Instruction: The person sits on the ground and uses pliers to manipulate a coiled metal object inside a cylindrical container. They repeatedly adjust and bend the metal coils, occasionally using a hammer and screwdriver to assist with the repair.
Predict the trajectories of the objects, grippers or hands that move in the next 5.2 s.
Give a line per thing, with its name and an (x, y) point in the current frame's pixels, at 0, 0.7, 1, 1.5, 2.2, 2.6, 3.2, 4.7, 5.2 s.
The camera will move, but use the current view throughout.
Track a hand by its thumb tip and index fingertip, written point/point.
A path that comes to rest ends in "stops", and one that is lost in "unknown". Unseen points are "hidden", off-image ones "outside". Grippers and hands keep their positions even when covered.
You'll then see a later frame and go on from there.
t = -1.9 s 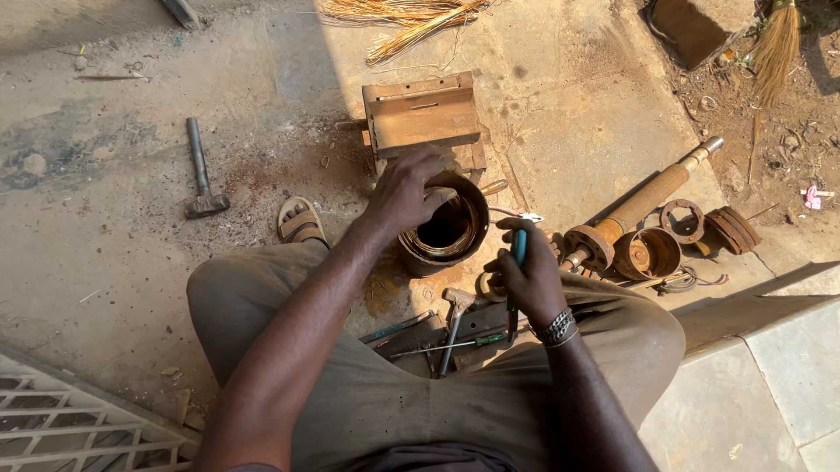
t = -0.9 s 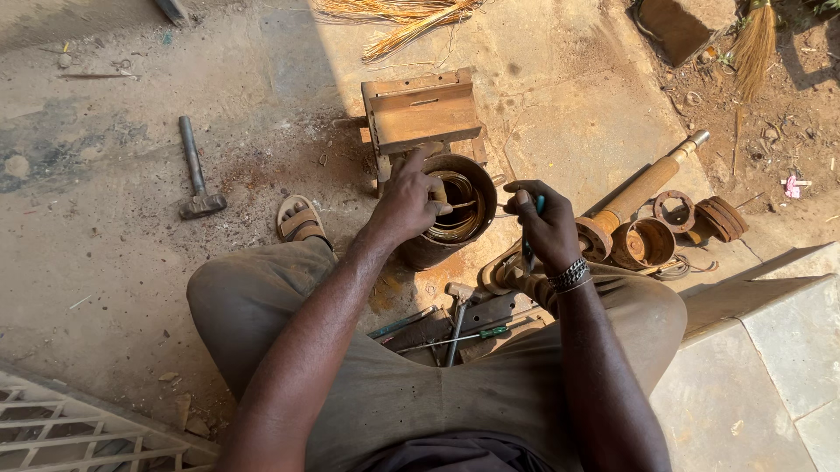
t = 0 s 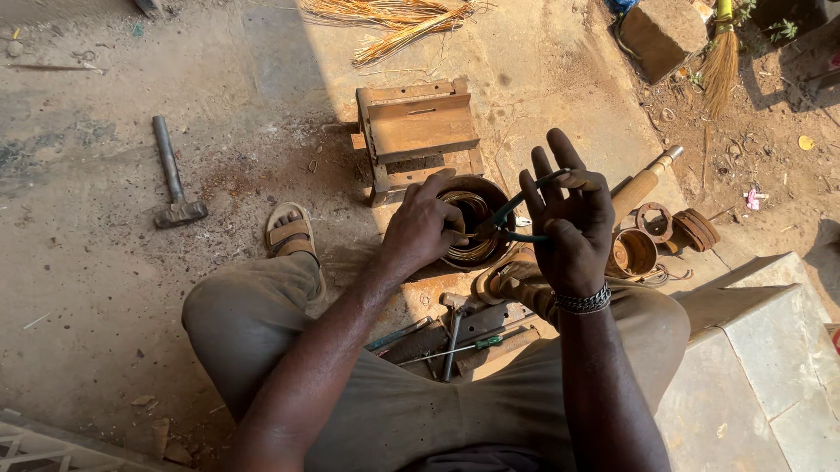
teal-handled cutting pliers: (513, 220) (522, 221) (520, 220) (509, 226) (566, 196) (498, 218) (559, 219) (501, 220) (509, 220)
left hand: (464, 246)/(459, 232) (508, 226)/(503, 218) (450, 240)/(447, 230) (441, 224)/(452, 222) (449, 214)/(453, 200) (438, 200)/(448, 177) (442, 235)/(444, 238) (445, 214)/(450, 215) (454, 233)/(446, 222)
right hand: (551, 224)/(567, 183) (530, 222)/(537, 174) (519, 238)/(564, 155) (509, 229)/(561, 163) (520, 171)/(541, 167) (482, 221)/(503, 191) (571, 180)/(569, 181) (505, 247)/(514, 179) (566, 196)/(540, 181)

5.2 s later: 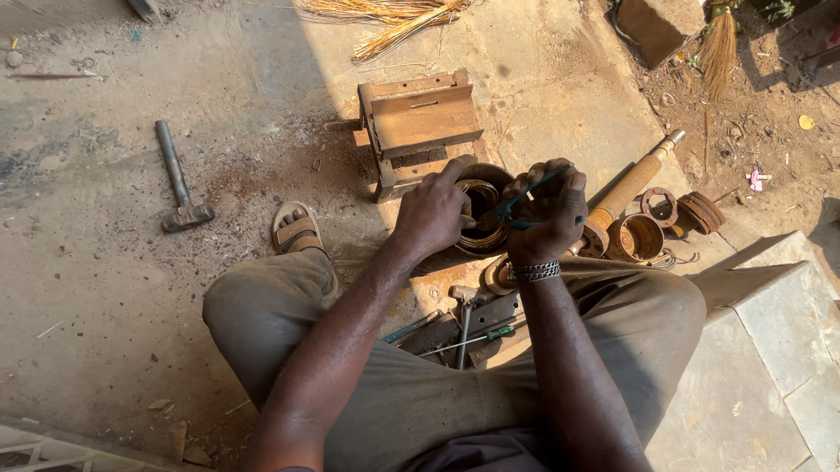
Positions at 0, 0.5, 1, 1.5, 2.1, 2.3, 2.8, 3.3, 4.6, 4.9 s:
teal-handled cutting pliers: (520, 207) (505, 211) (544, 215) (582, 226) (541, 229) (538, 226) (515, 201) (515, 207) (515, 209) (540, 226)
left hand: (463, 224)/(455, 213) (454, 197)/(470, 158) (454, 207)/(480, 194) (468, 234)/(468, 235) (454, 203)/(460, 203) (441, 215)/(468, 193) (445, 214)/(471, 182) (458, 217)/(476, 160) (453, 218)/(482, 202) (472, 203)/(478, 215)
right hand: (577, 180)/(550, 167) (484, 228)/(515, 159) (511, 184)/(519, 177) (580, 183)/(610, 178) (545, 224)/(553, 216) (559, 225)/(548, 184) (519, 222)/(538, 158) (541, 198)/(550, 137) (499, 209)/(512, 191) (514, 195)/(527, 189)

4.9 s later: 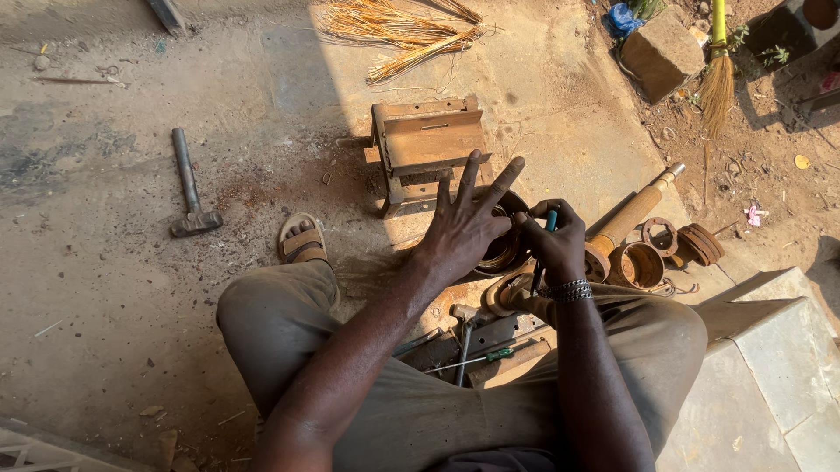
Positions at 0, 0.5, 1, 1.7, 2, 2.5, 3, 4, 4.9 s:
teal-handled cutting pliers: (545, 249) (581, 244) (527, 223) (520, 227) (532, 233) (506, 227) (542, 246) (557, 236) (530, 215)
left hand: (480, 223)/(485, 235) (467, 233)/(474, 235) (473, 222)/(483, 211) (455, 235)/(476, 209) (453, 234)/(478, 192) (452, 215)/(464, 184) (462, 225)/(466, 183) (472, 229)/(482, 209) (459, 238)/(461, 235)
right hand: (521, 217)/(533, 212) (614, 204)/(628, 222) (536, 234)/(562, 166) (564, 201)/(548, 173) (597, 193)/(576, 208) (494, 234)/(516, 197) (510, 215)/(529, 212) (571, 220)/(571, 204) (530, 235)/(553, 177)

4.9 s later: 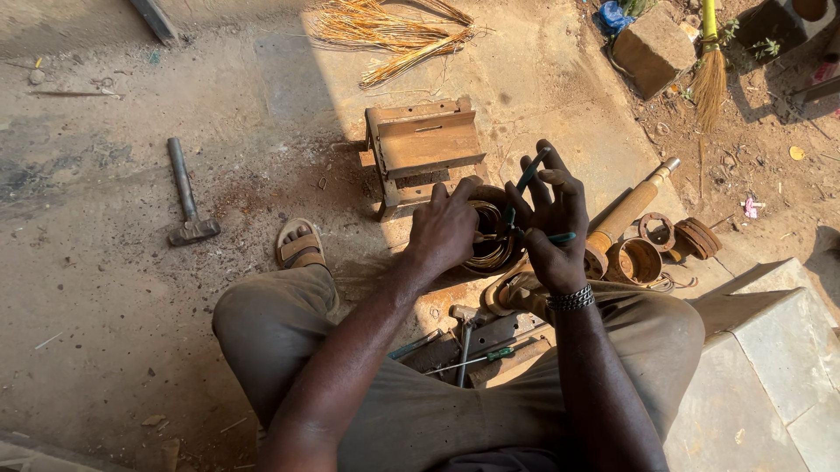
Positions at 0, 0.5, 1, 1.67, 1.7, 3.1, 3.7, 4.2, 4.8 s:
teal-handled cutting pliers: (522, 214) (515, 214) (513, 219) (585, 194) (563, 192) (547, 211) (516, 219) stops
left hand: (455, 239)/(456, 236) (454, 234)/(454, 233) (465, 253)/(457, 241) (455, 223)/(469, 212) (457, 217)/(475, 203) (463, 250)/(472, 231) (464, 246)/(470, 218) (461, 241)/(467, 219) (442, 220)/(457, 173)
right hand: (524, 233)/(544, 176) (518, 232)/(532, 182) (529, 210)/(548, 155) (538, 174)/(551, 179) (518, 178)/(539, 178) (586, 170)/(601, 195) (533, 236)/(529, 170) (565, 183)/(540, 186) (481, 234)/(506, 196)

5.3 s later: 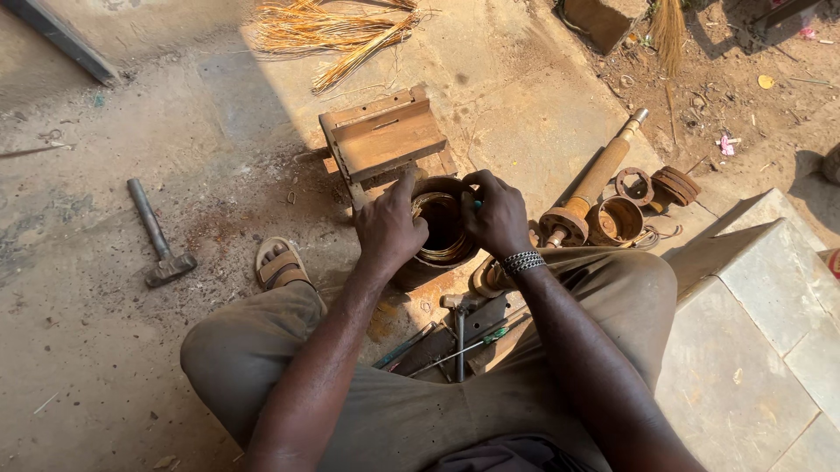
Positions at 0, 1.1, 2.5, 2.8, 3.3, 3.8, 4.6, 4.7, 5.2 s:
teal-handled cutting pliers: (478, 206) hidden (479, 194) (594, 159) (533, 207) (485, 209) (476, 213) stops
cylindrical motor housing with copper coils: (437, 228) (454, 226) (457, 229) (446, 227) (446, 222) (444, 223) (438, 224) stops
left hand: (415, 216)/(407, 168) (391, 215)/(382, 178) (435, 247)/(441, 216) (435, 250)/(441, 241) (422, 238)/(439, 230) (417, 234)/(434, 212) (419, 240)/(433, 214) stops
right hand: (464, 193)/(468, 184) (436, 188)/(447, 176) (456, 179)/(463, 179) (598, 103)/(627, 61) (515, 183)/(517, 167) (490, 202)/(498, 185) (481, 234)/(471, 209) (477, 234)/(469, 218) (481, 243)/(469, 208)

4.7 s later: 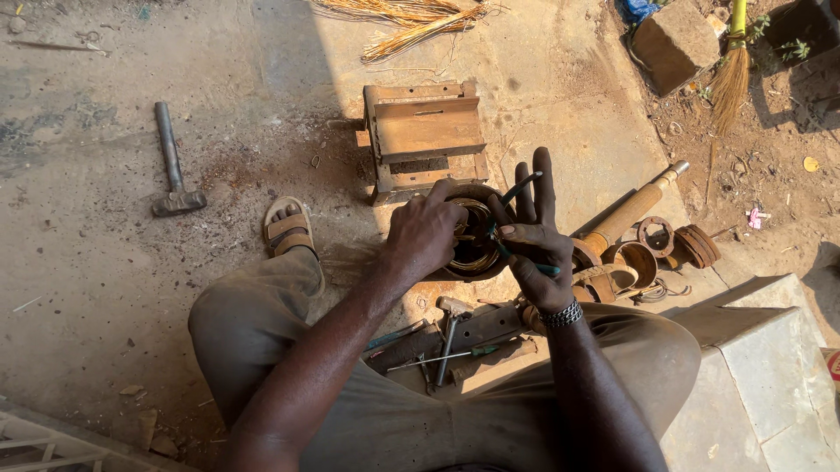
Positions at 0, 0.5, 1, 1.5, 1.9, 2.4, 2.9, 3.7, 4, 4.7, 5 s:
teal-handled cutting pliers: (509, 231) (507, 233) (503, 229) (504, 235) (501, 233) (501, 239) (508, 247) (491, 237) (486, 226) (536, 244) (576, 243)
left hand: (438, 240)/(459, 216) (438, 242)/(457, 219) (472, 227)/(482, 202) (490, 224)/(519, 185) (514, 192)/(500, 188) (518, 204)/(510, 190) (534, 267)/(507, 166) (442, 231)/(463, 179) (431, 216)/(444, 184) (451, 263)/(484, 183) (456, 264)/(484, 189)
right hand: (507, 254)/(505, 236) (508, 263)/(506, 226) (518, 265)/(513, 211) (505, 284)/(540, 208) (506, 283)/(550, 205) (496, 270)/(541, 200) (483, 222)/(502, 182) (469, 258)/(498, 197) (475, 223)/(497, 194) (523, 205)/(524, 207) (582, 205)/(578, 198)

